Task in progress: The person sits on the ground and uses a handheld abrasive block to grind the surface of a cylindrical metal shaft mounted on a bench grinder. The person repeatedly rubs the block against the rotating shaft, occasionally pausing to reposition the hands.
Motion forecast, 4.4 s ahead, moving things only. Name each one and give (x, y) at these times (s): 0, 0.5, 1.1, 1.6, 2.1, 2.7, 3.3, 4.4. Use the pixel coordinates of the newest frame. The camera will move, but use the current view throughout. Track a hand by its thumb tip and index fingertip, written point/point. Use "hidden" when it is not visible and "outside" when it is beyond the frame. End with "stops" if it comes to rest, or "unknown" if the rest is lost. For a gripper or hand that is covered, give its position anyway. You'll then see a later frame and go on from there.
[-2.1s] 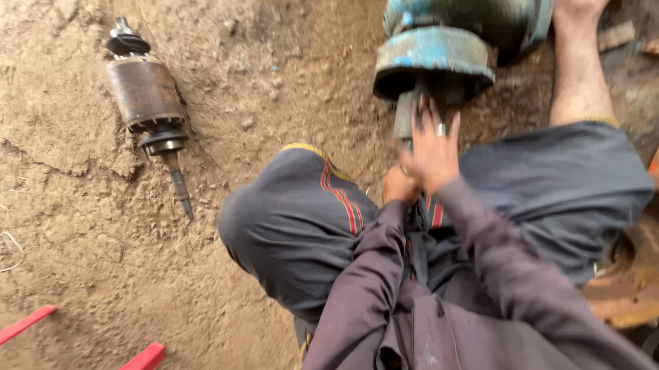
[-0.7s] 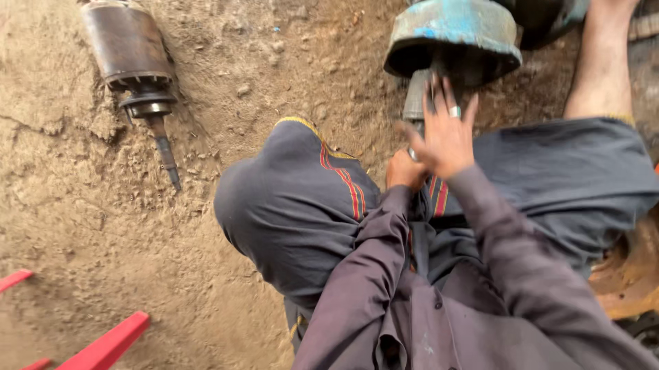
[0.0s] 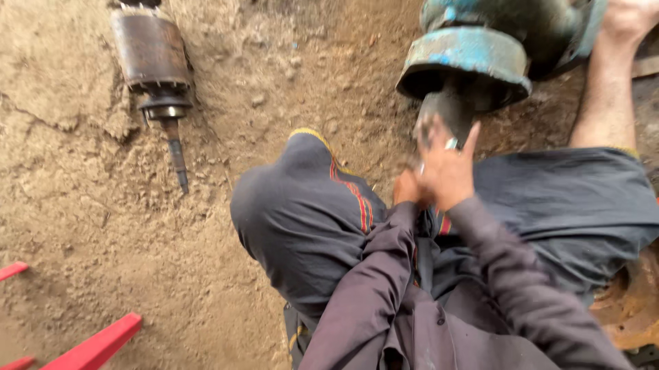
right hand: (400, 149)/(422, 109) (400, 154)/(423, 117) (406, 158)/(437, 111) (408, 153)/(428, 111) (409, 136)/(437, 100) (397, 157)/(420, 115) (402, 143)/(424, 105) (411, 140)/(436, 103)

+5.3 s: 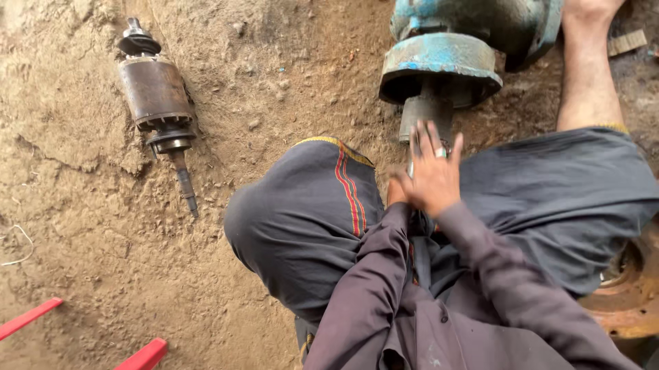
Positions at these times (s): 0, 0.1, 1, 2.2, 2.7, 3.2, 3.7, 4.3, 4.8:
right hand: (390, 161)/(415, 119) (390, 165)/(415, 120) (394, 156)/(423, 116) (397, 157)/(418, 113) (387, 142)/(410, 103) (387, 163)/(404, 119) (392, 168)/(407, 129) (411, 187)/(422, 116) (397, 161)/(422, 119)

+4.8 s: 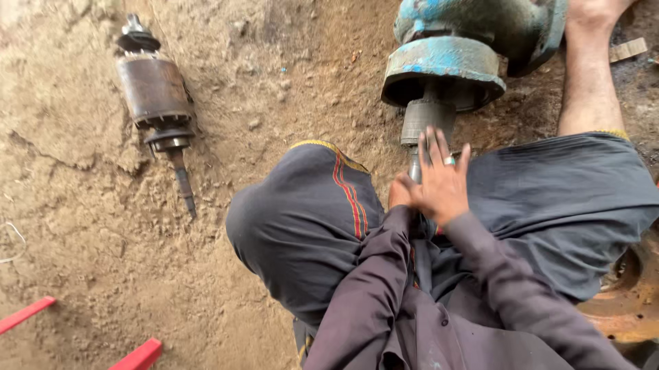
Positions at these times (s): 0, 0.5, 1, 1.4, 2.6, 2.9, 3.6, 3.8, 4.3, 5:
left hand: (430, 169)/(417, 170) (428, 175)/(415, 170) (429, 182)/(414, 179) (429, 179)/(417, 177) (437, 187)/(422, 183) (427, 167)/(423, 170) (421, 161)/(423, 170) (430, 174)/(421, 172) (440, 184)/(424, 181) (441, 185)/(423, 185)
right hand: (398, 164)/(425, 122) (400, 164)/(430, 120) (402, 155)/(434, 118) (402, 148)/(437, 111) (397, 158)/(428, 118) (395, 162)/(426, 116) (391, 157)/(420, 119) (392, 158)/(419, 121) (400, 145)/(414, 106) (402, 160)/(408, 114)

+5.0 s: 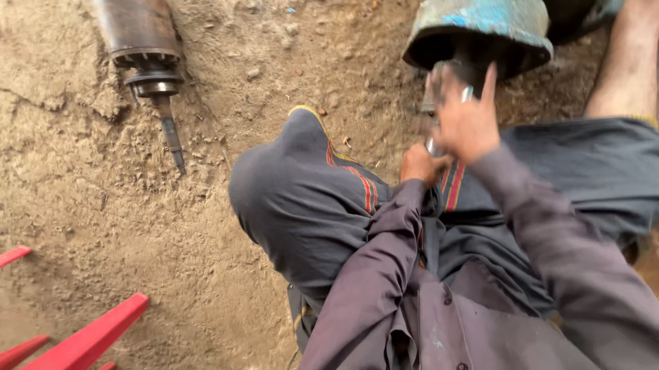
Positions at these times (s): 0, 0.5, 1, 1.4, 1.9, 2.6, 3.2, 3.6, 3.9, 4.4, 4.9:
left hand: (449, 158)/(430, 157) (448, 160)/(432, 153) (448, 153)/(439, 142) (447, 148)/(435, 131) (439, 144)/(425, 132) (441, 150)/(431, 146) (439, 156)/(423, 149) (438, 154)/(422, 146) (441, 153)/(424, 147) (436, 155)/(422, 151) (441, 153)/(423, 146)
right hand: (415, 128)/(429, 77) (434, 119)/(457, 70) (417, 135)/(445, 85) (420, 130)/(445, 82) (414, 134)/(446, 88) (413, 136)/(448, 90) (420, 122)/(457, 84) (423, 122)/(461, 85) (427, 127)/(464, 86) (425, 122)/(467, 84) (425, 125)/(470, 78)

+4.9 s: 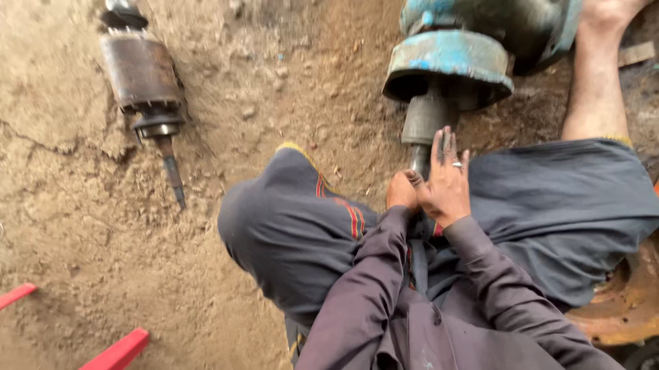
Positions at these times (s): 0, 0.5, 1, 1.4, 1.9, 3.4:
right hand: (406, 154)/(444, 110) (409, 152)/(442, 112) (405, 151)/(442, 115) (398, 145)/(433, 101) (397, 159)/(429, 111) (392, 154)/(418, 115)

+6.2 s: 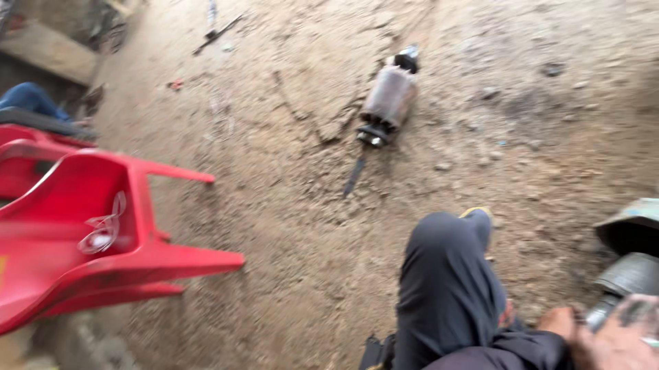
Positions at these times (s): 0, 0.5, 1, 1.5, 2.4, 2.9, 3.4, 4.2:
steel shaft with grey cylindrical pulley: (630, 280) (633, 284) (631, 285) (635, 286) hidden hidden (630, 279) (648, 294)
left hand: (619, 334)/(588, 325) (610, 341)/(578, 333) (606, 344)/(574, 333) (614, 343)/(582, 332) (610, 305)/(583, 295) unknown
right hand: (575, 300)/(640, 284) (597, 297)/outside (596, 294)/outside (599, 300)/outside unknown

